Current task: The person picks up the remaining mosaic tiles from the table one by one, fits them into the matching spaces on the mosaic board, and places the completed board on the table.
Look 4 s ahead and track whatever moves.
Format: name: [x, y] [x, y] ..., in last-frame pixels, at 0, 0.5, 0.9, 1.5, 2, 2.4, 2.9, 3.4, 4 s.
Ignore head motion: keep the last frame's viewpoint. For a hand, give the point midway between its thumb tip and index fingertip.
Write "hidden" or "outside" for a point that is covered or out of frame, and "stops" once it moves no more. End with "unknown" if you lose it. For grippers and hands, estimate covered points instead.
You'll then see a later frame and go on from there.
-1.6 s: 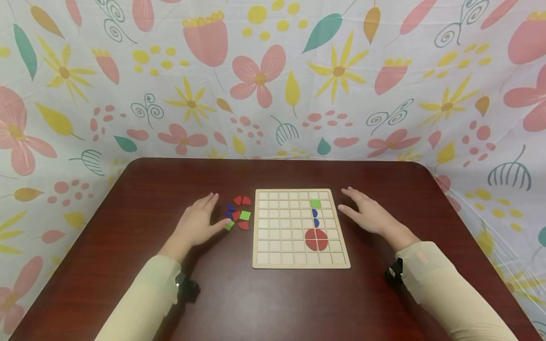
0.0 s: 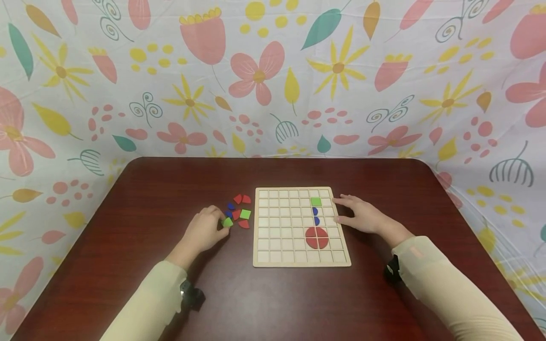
green square tile: [228, 223] [227, 220] [234, 215] [251, 210] [265, 208] [272, 208] [281, 205] [289, 205] [297, 203]
left hand: [235, 226] [235, 223] [242, 218] [260, 213] [275, 209] [281, 208] [290, 206] [299, 205] [305, 205]

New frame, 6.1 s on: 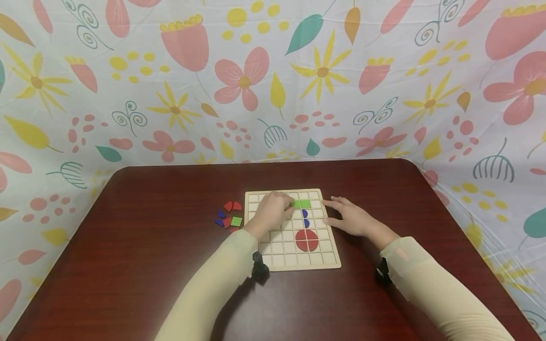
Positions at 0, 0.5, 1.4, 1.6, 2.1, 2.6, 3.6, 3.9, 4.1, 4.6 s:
left hand: [303, 205] [301, 205] [290, 207] [287, 207] [278, 207] [273, 208] [259, 208] [252, 207] [249, 209] [246, 216]

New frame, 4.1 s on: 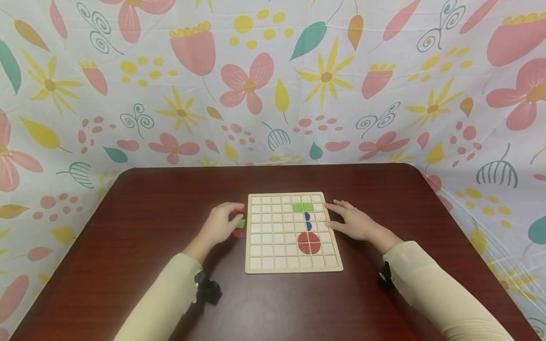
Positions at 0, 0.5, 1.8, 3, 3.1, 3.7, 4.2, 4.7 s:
green square tile: [241, 224] [241, 224] [239, 223] [241, 218] [241, 218] [244, 214] [250, 215] [254, 215]
left hand: [252, 210] [249, 218] [249, 223] [251, 218] [251, 217] [254, 214] [260, 215] [263, 215]

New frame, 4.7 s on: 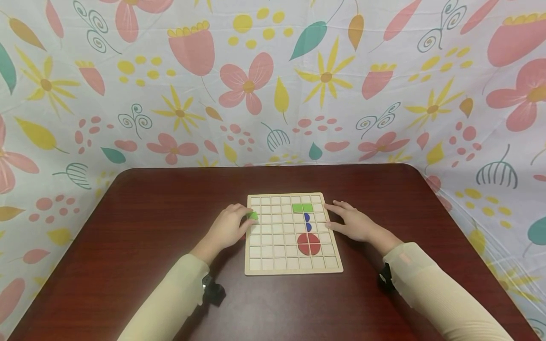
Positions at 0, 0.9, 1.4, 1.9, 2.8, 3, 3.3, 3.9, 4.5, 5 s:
green square tile: [253, 216] [258, 215] [261, 214] [266, 213] [273, 212] [275, 212] [278, 212] [283, 211] [286, 210] [288, 209]
left hand: [263, 216] [268, 216] [271, 214] [275, 213] [283, 212] [285, 212] [287, 212] [293, 211] stops

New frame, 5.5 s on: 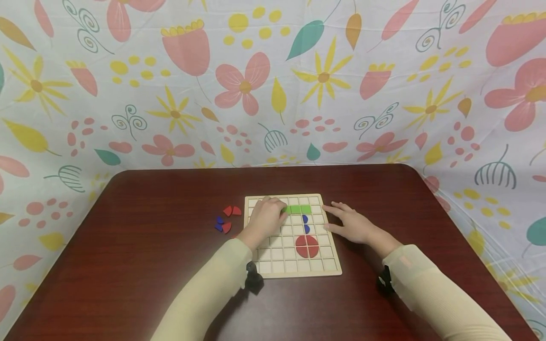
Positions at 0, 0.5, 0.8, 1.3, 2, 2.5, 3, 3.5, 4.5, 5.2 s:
left hand: [296, 210] [295, 210] [295, 210] [296, 210] [295, 210] [294, 209] [292, 210] [287, 211] [275, 213] [263, 215]

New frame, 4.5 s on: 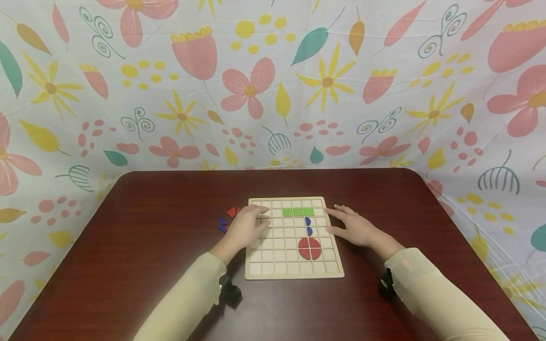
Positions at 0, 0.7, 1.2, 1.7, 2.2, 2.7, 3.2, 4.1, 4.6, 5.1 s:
left hand: [278, 215] [266, 216] [256, 217] [245, 214] [234, 217] [233, 221] [230, 225] [233, 226] [235, 221] [240, 219]

